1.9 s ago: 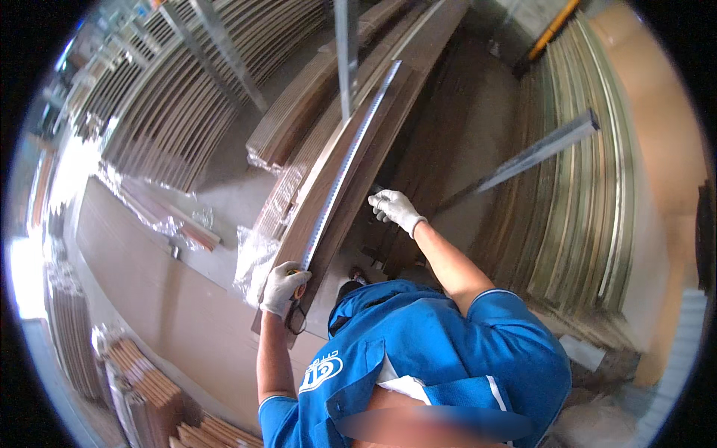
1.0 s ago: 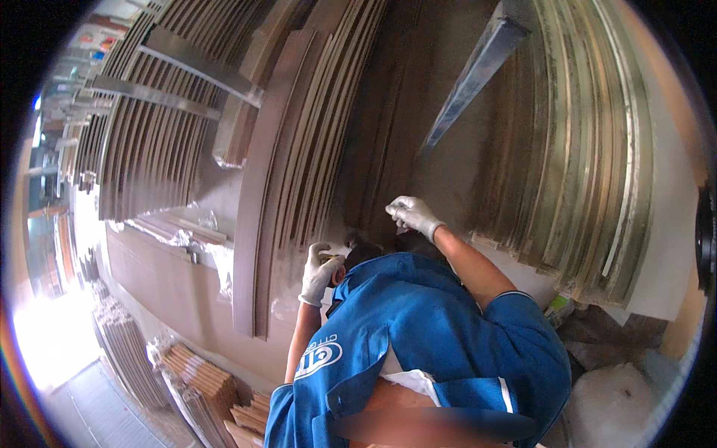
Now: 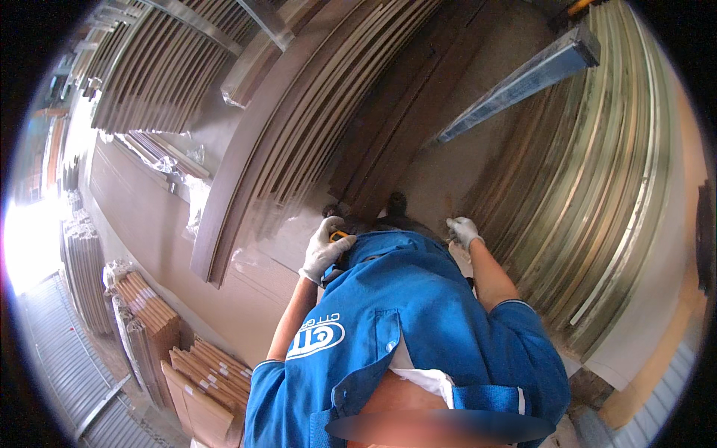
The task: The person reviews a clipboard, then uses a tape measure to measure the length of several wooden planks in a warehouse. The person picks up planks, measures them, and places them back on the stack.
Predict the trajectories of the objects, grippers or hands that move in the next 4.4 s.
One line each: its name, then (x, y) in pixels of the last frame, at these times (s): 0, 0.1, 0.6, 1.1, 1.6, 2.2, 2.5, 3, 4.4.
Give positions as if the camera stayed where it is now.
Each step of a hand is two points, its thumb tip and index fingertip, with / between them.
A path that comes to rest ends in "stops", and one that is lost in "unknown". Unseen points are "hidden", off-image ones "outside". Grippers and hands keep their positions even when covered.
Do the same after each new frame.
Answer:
yellow and black tape measure: (337, 236) (338, 235) (345, 237) (348, 237) (348, 236) (357, 237) (345, 249) (337, 212) (341, 229)
left hand: (352, 240)/(340, 222) (354, 238)/(341, 223) (360, 240)/(349, 228) (363, 238)/(353, 228) (364, 237)/(355, 226) (370, 238)/(365, 230) (345, 232)/(347, 230) (334, 200)/(339, 203) (335, 217)/(341, 217)
right hand: (447, 220)/(449, 225) (444, 215)/(446, 220) (439, 204)/(440, 210) (441, 204)/(442, 210) (441, 207)/(443, 211) (432, 202)/(435, 206) (412, 203)/(415, 208) (370, 198)/(374, 204) (386, 151)/(391, 150)

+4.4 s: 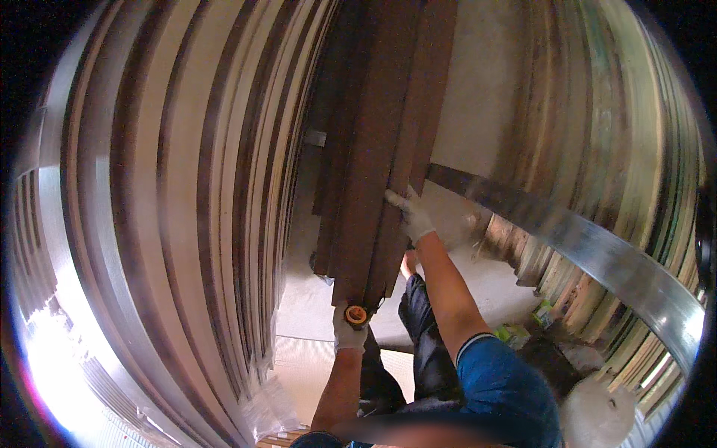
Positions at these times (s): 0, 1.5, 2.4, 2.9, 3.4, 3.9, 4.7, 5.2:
yellow and black tape measure: (356, 316) (332, 284) (312, 321) (350, 372) outside outside outside outside
dark brown wooden plank: (375, 140) (365, 157) (354, 126) (378, 149) (408, 298) (387, 257) (349, 222) (345, 213)
left hand: (341, 303)/(349, 296) (317, 271)/(328, 268) (293, 308)/(301, 305) (335, 363)/(327, 360) outside outside outside outside
right hand: (387, 192)/(389, 178) (405, 205)/(416, 198) (372, 112)/(395, 112) (395, 180)/(400, 160) (454, 413)/(426, 344) (434, 390)/(401, 328) (380, 378)/(362, 321) (427, 356)/(455, 307)

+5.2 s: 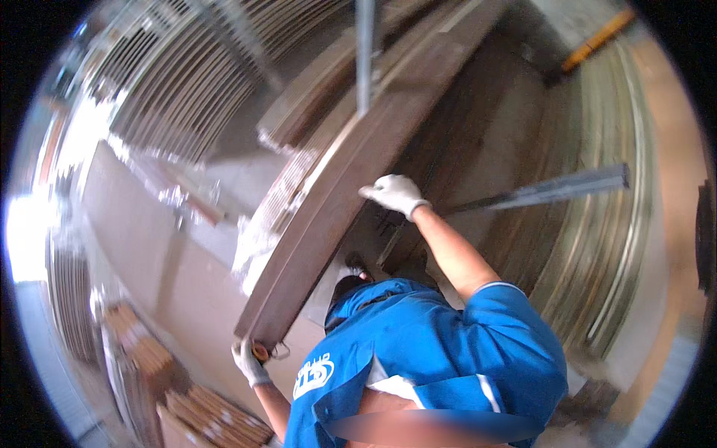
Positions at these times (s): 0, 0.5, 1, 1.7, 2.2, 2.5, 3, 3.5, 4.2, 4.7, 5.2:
yellow and black tape measure: (260, 352) (261, 358) (294, 314) (301, 312) (316, 295) (313, 289) (252, 360) (257, 331) (265, 328) (260, 333) (252, 348)
left hand: (245, 337)/(244, 341) (242, 352)/(246, 346) (316, 322)/(274, 285) (319, 318)/(307, 297) (333, 296)/(324, 283) (331, 292)/(321, 286) (261, 356)/(260, 352) (268, 329)/(266, 327) (275, 313)/(272, 309) (266, 323)/(264, 322) (257, 339)/(257, 334)
right hand: (362, 192)/(380, 195) (376, 190)/(392, 192) (305, 289)/(300, 281) (382, 172)/(380, 184) (358, 257)/(355, 245) (357, 222)/(360, 231) (390, 130)/(390, 132) (384, 123)/(384, 128) (365, 150)/(363, 155) (364, 155)/(364, 159) (381, 142)/(383, 145)

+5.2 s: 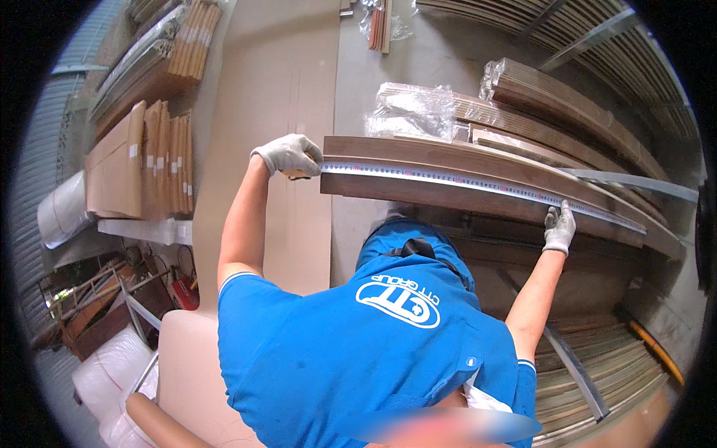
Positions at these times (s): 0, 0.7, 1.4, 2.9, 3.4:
right hand: (565, 199)/(562, 201) (572, 201)/(565, 207) (467, 177)/(474, 175) (446, 209)/(454, 183) (445, 207)/(453, 183)

